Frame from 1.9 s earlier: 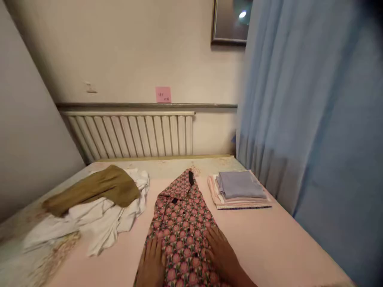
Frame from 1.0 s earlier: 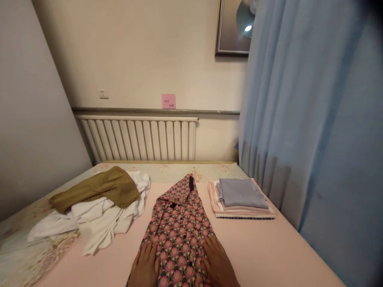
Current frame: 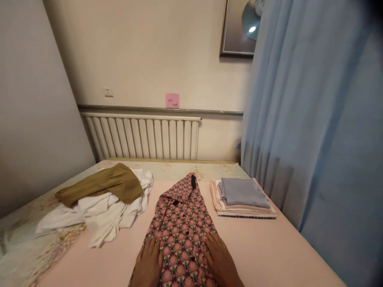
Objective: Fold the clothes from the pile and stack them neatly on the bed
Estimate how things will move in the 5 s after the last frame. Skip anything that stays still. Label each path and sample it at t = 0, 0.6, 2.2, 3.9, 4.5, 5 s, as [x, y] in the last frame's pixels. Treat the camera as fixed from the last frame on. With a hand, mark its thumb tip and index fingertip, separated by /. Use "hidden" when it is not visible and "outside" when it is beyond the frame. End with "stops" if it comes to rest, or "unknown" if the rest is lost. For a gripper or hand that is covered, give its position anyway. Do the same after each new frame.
pink patterned shirt with black collar: [183, 235] [183, 236] [184, 239] [177, 216] [178, 212] [178, 215]
left hand: [159, 253]/[160, 240] [159, 254]/[159, 241] [160, 254]/[159, 241] [148, 221]/[152, 222] stops
right hand: [209, 252]/[204, 240] [208, 253]/[204, 239] [225, 252]/[224, 258] [180, 180]/[177, 182] [171, 198]/[168, 193] [174, 207]/[174, 200]

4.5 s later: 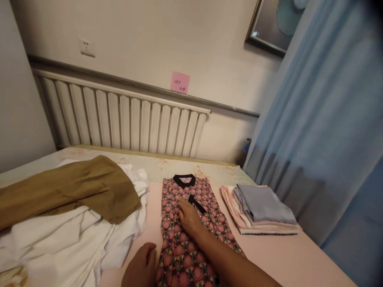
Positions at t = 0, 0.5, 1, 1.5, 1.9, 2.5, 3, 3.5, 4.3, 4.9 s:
pink patterned shirt with black collar: [193, 231] [192, 235] [194, 242] [193, 245] [194, 250] [200, 258] [207, 275] [210, 280] [212, 281] [212, 277]
left hand: [152, 250]/[157, 249] [153, 251]/[158, 252] [161, 259]/[164, 258] [167, 258]/[170, 259] [167, 260]/[169, 266] unknown
right hand: [181, 210]/[176, 203] [186, 224]/[183, 212] [187, 222]/[184, 212] [187, 222]/[184, 212] [180, 236]/[177, 224] outside/[169, 272] outside outside outside outside

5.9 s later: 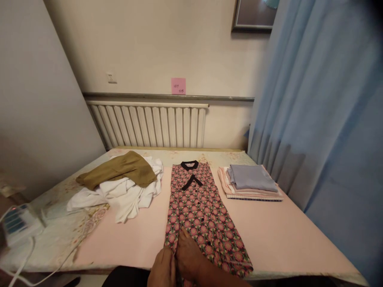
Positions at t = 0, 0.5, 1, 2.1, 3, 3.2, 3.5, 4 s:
left hand: [173, 256]/[176, 257] [176, 255]/[177, 260] [176, 254]/[178, 259] [177, 254]/[178, 258] [180, 253]/[182, 257] [181, 252]/[183, 256] [184, 252]/[187, 255] [188, 261]/[192, 262]

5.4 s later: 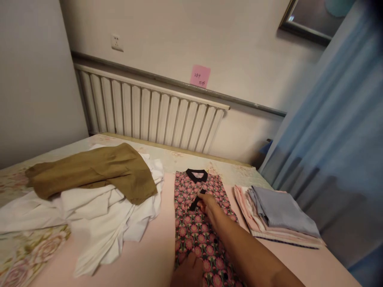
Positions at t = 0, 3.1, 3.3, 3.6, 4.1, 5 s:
pink patterned shirt with black collar: [202, 228] [203, 220] [202, 220] [203, 226] [205, 230] [206, 233]
right hand: [197, 192]/[198, 194] [174, 183]/[177, 176] [174, 186]/[176, 182] [176, 211]/[178, 200] [177, 219]/[179, 205] [177, 218]/[179, 205]

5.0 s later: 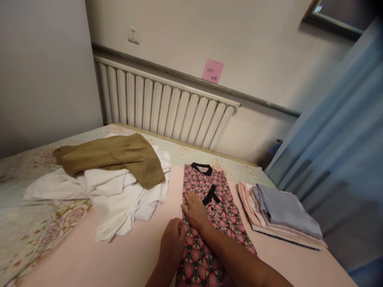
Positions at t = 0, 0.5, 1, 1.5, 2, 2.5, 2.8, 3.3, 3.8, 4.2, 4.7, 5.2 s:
pink patterned shirt with black collar: [209, 220] [209, 220] [209, 220] [209, 220] [209, 220] [209, 221] [209, 220] [210, 221] [209, 221] [210, 221] [209, 222] [217, 233]
left hand: [180, 227]/[184, 227] [181, 228]/[185, 228] [181, 227]/[185, 228] [182, 227]/[185, 228] [182, 228]/[185, 228] [182, 227]/[185, 228] [182, 228]/[185, 228] [182, 227]/[186, 228] [182, 227]/[185, 228] [182, 228]/[185, 228] [181, 227]/[185, 226] [183, 240]/[185, 240]

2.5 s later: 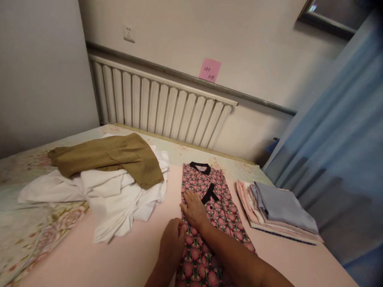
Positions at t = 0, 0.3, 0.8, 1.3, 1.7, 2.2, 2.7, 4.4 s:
pink patterned shirt with black collar: [208, 219] [208, 219] [208, 220] [208, 220] [208, 219] [208, 220] [216, 231] [225, 254]
left hand: [181, 227]/[184, 227] [181, 227]/[184, 227] [181, 226]/[185, 227] [181, 227]/[184, 227] [181, 227]/[184, 227] [180, 226]/[184, 225] [182, 240]/[184, 239] unknown
right hand: [181, 204]/[184, 193] [182, 204]/[183, 192] [182, 204]/[183, 193] [182, 204]/[184, 193] [182, 204]/[183, 192] [182, 205]/[184, 193] [186, 238]/[184, 221] outside

